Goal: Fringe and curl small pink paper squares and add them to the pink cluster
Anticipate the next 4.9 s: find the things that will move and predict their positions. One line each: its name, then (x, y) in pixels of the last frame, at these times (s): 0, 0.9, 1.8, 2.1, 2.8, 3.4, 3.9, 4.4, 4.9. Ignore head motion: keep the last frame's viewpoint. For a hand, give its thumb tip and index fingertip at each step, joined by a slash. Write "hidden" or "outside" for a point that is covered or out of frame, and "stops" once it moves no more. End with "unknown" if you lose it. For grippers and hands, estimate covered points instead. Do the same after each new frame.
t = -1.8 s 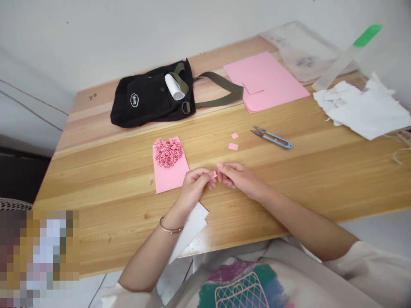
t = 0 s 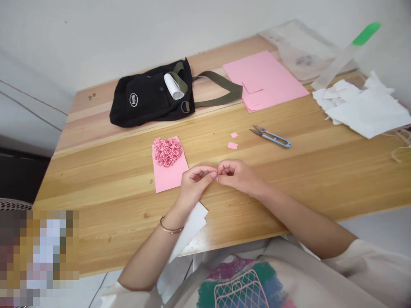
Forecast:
left hand: (217, 174)/(217, 172) (216, 171)/(214, 168) (215, 171)/(216, 171) (215, 170)/(216, 172) (219, 175)/(220, 179) stops
right hand: (212, 178)/(221, 179) (213, 172)/(218, 175) (213, 177)/(219, 177) (217, 167)/(221, 169) (214, 168)/(219, 170) (215, 170)/(219, 172) (216, 173)/(217, 172) stops

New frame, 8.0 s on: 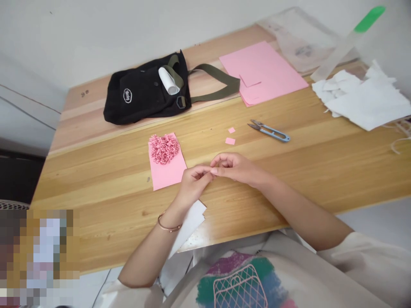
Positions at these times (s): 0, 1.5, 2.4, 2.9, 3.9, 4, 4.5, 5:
small fringed pink paper piece: (211, 172) (211, 166) (212, 162) (211, 166) (212, 169) stops
left hand: (217, 172)/(218, 174) (212, 166)/(211, 164) (213, 167)/(213, 162) (212, 165)/(212, 168) (216, 168)/(214, 173) stops
right hand: (209, 169)/(211, 170) (215, 161)/(216, 164) (209, 162)/(212, 165) (211, 159)/(214, 165) (209, 163)/(213, 166) (210, 162)/(214, 167) (210, 165)/(213, 168) (210, 166)/(212, 168)

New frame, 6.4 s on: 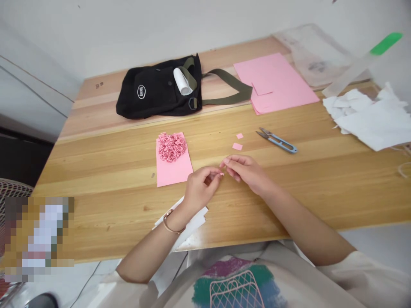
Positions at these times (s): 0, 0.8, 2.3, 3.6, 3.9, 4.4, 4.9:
small fringed pink paper piece: (222, 174) (225, 162) (274, 185) (269, 178) (266, 176) (265, 177) (253, 167)
left hand: (221, 175)/(222, 175) (222, 165)/(226, 163) (283, 191)/(272, 187) (274, 182)/(269, 182) (269, 179)/(266, 179) (269, 178)/(266, 179) (256, 172)/(256, 169)
right hand: (223, 159)/(221, 168) (226, 162)/(225, 164) (272, 190)/(267, 178) (269, 183)/(263, 174) (266, 182)/(262, 173) (266, 183)/(262, 173) (253, 170)/(253, 167)

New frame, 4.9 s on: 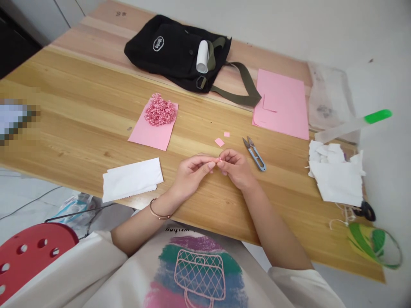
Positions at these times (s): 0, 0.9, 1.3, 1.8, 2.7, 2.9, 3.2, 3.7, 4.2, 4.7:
small fringed pink paper piece: (218, 161) (223, 152) (217, 159) (216, 163) (216, 160) (216, 160) (218, 158) stops
left hand: (216, 164)/(218, 163) (215, 166)/(221, 155) (210, 158)/(211, 155) (216, 163)/(214, 156) (213, 163)/(212, 160) (211, 165)/(212, 161) (210, 164)/(213, 160) (210, 165)/(215, 165) (210, 165)/(216, 159) (209, 166)/(215, 160)
right hand: (215, 163)/(219, 162) (220, 153)/(220, 155) (217, 160)/(217, 161) (214, 165)/(215, 166) (214, 164)/(214, 164) (215, 162)/(214, 163) (216, 161)/(216, 163) stops

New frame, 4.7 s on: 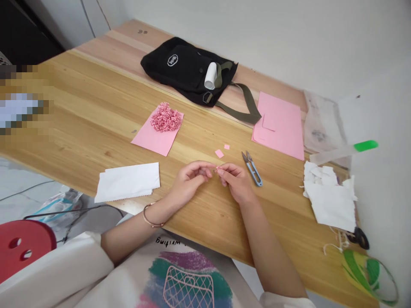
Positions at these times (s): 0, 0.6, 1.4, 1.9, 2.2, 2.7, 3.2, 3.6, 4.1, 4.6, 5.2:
left hand: (208, 176)/(214, 171) (208, 177)/(217, 176) (206, 179)/(215, 183) (204, 178)/(214, 175) (205, 179)/(214, 175) (205, 178)/(212, 177) (206, 178)/(213, 177) (203, 176)/(215, 174) (202, 176)/(214, 177) (201, 180)/(213, 171) (198, 180)/(212, 167)
right hand: (217, 170)/(216, 172) (218, 170)/(216, 172) (217, 172)/(217, 172) (218, 172)/(217, 173) (218, 172)/(217, 173) (218, 172)/(218, 173) (218, 172)/(217, 173) (213, 171)/(213, 172) (210, 173)/(211, 173) stops

